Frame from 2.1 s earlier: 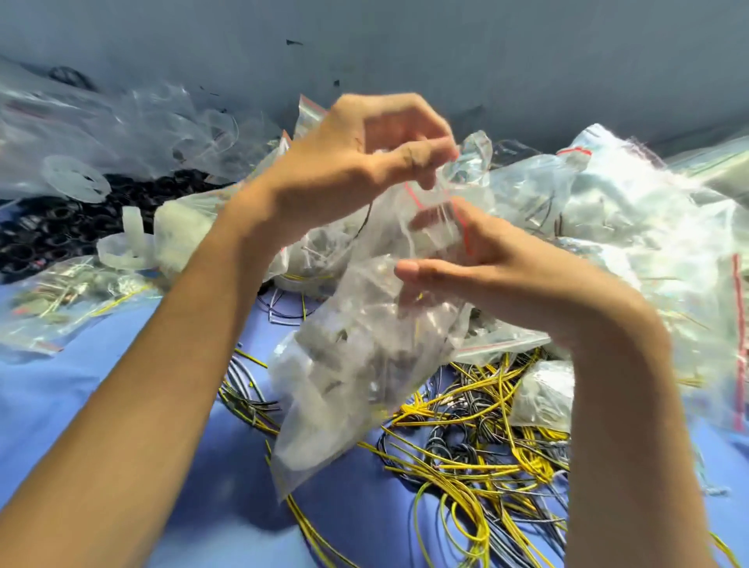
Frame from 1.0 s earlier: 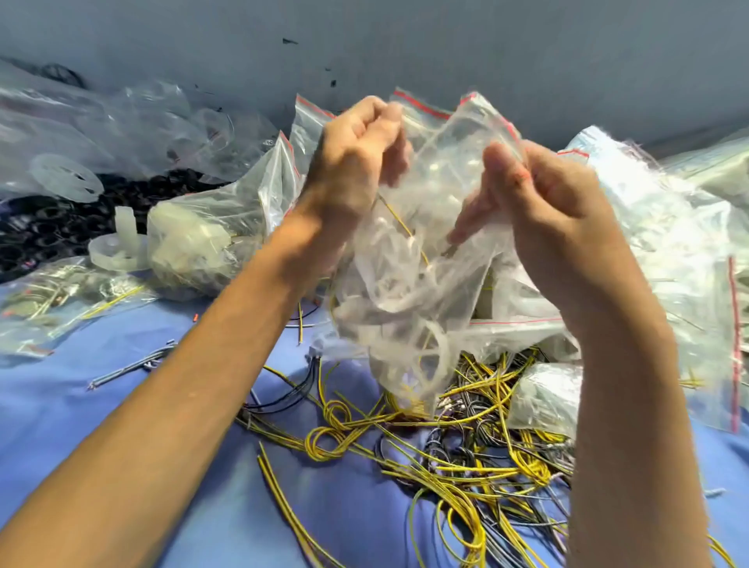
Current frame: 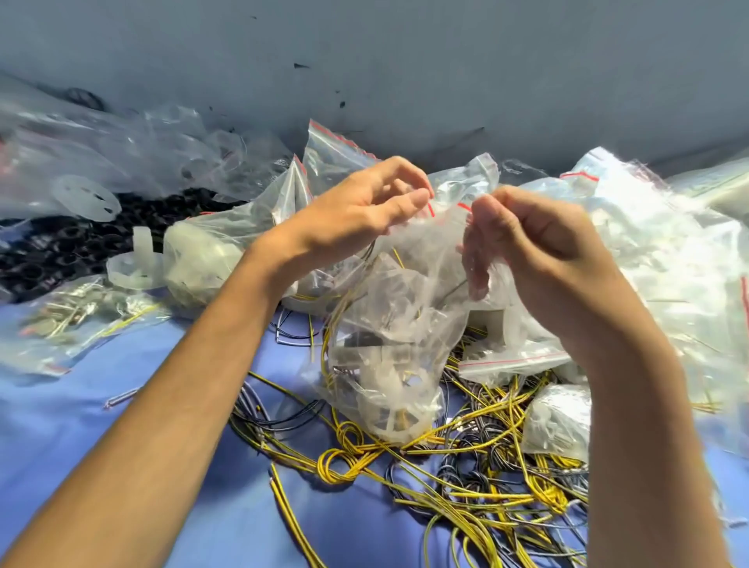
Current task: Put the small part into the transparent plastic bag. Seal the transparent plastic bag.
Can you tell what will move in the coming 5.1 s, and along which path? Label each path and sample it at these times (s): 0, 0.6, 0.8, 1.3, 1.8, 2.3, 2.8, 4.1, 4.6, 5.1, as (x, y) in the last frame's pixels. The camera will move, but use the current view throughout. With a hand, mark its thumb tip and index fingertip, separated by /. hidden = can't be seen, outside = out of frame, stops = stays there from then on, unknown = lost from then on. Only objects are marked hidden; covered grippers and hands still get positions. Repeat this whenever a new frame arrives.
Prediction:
transparent red-striped zip bag of parts: (396, 314) (399, 299) (380, 292) (416, 257) (416, 276) (411, 274) (410, 275) (414, 281) (408, 288) (398, 301)
left hand: (425, 198)/(433, 196) (398, 173)/(388, 199) (367, 141)/(359, 165) (354, 110)/(350, 140) (345, 164)/(351, 151) (345, 171)/(336, 131) (346, 179)/(340, 180) (395, 194)/(397, 191) (396, 192)/(400, 182) (416, 219)/(415, 212)
right hand: (473, 196)/(470, 249) (463, 213)/(468, 239) (468, 244)/(475, 263) (548, 165)/(556, 147) (529, 189)/(529, 194) (528, 184)/(528, 196) (528, 189)/(526, 201) (503, 201)/(504, 206) (490, 202)/(478, 206) (452, 217)/(447, 219)

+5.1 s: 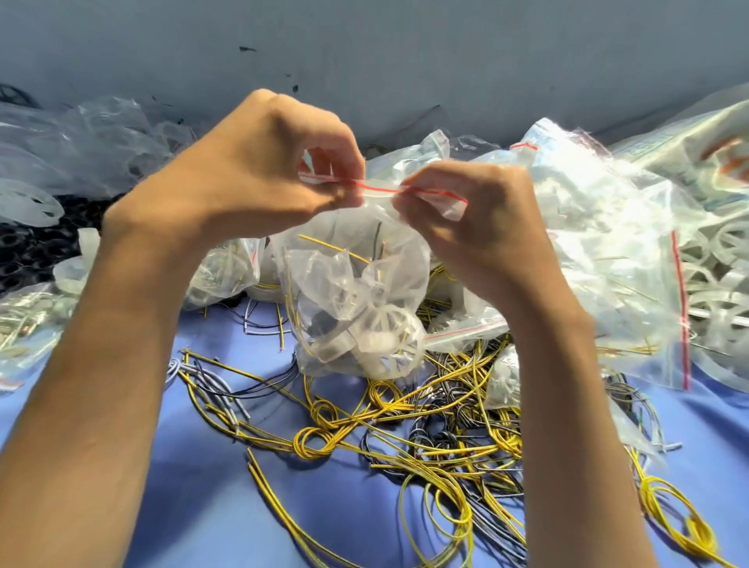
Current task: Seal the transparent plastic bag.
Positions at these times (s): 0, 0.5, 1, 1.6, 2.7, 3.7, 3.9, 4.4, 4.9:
transparent red-striped zip bag of parts: (357, 279) (358, 282) (357, 291) (357, 287) (361, 277) (358, 264) stops
left hand: (366, 197)/(364, 190) (365, 203)/(365, 198) (363, 210)/(373, 212) (371, 212)/(381, 209) (306, 201)/(326, 192) (323, 170)/(322, 162) (301, 170)/(305, 157) (310, 178)/(308, 179) (318, 169)/(309, 178)
right hand: (400, 192)/(397, 195) (387, 194)/(379, 199) (388, 210)/(380, 213) (392, 208)/(381, 210) (416, 206)/(412, 216) (449, 164)/(439, 173) (440, 155)/(434, 170) (447, 155)/(433, 184) (435, 160)/(422, 182)

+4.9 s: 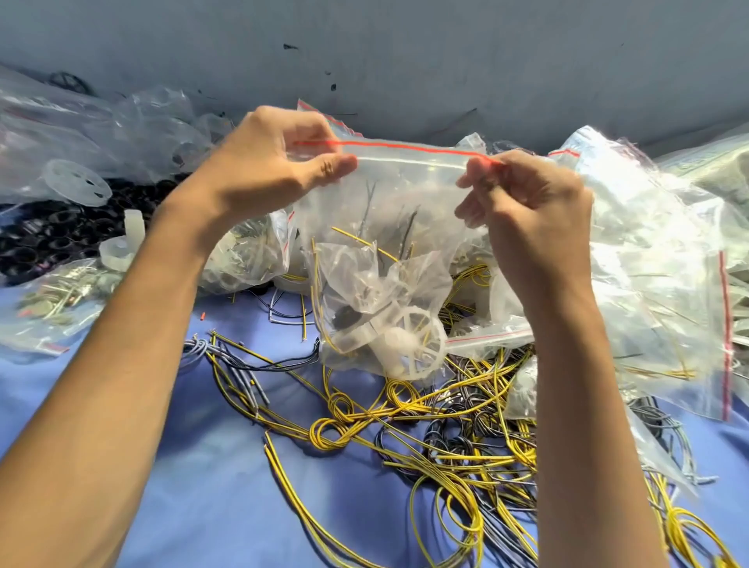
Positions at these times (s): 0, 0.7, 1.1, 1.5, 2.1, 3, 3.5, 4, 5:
transparent red-striped zip bag of parts: (384, 258) (397, 277) (394, 281) (383, 279) (384, 276) (410, 265) (344, 230) (314, 260) (253, 188)
left hand: (354, 163)/(345, 172) (439, 192)/(440, 201) (442, 204)/(434, 207) (414, 197)/(409, 208) (403, 181)/(406, 195) (422, 182)/(411, 174) (281, 282)/(359, 320) (223, 256)/(263, 245) (193, 174)/(141, 142)
right hand: (473, 160)/(457, 181) (446, 179)/(434, 191) (436, 185)/(422, 189) (422, 182)/(412, 192) (427, 181)/(422, 201) (467, 146)/(454, 184) (392, 115)/(410, 105) (369, 208)/(394, 184) (329, 163)/(319, 152)

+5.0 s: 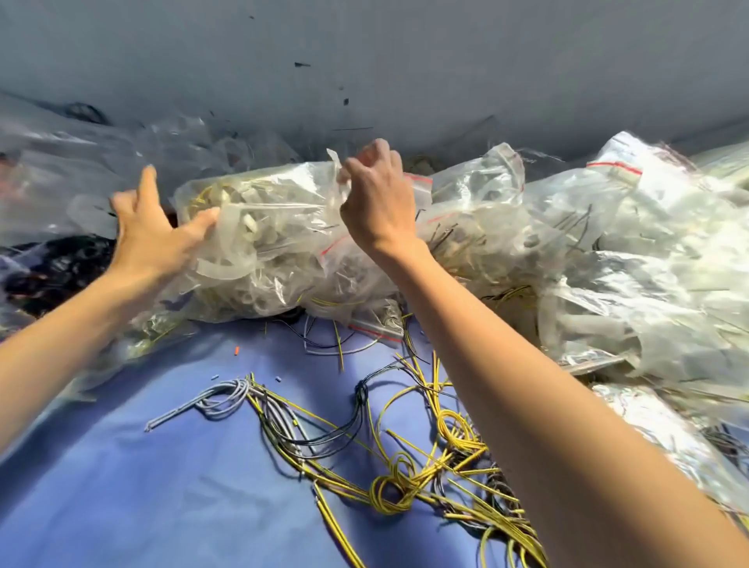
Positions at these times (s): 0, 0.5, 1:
transparent red-striped zip bag of parts: (281, 217) (314, 225) (304, 230)
left hand: (221, 207)/(167, 177) (313, 207)/(294, 178) (311, 218)/(290, 187)
right hand: (358, 188)/(346, 176) (309, 210)/(315, 193) (316, 220)/(313, 203)

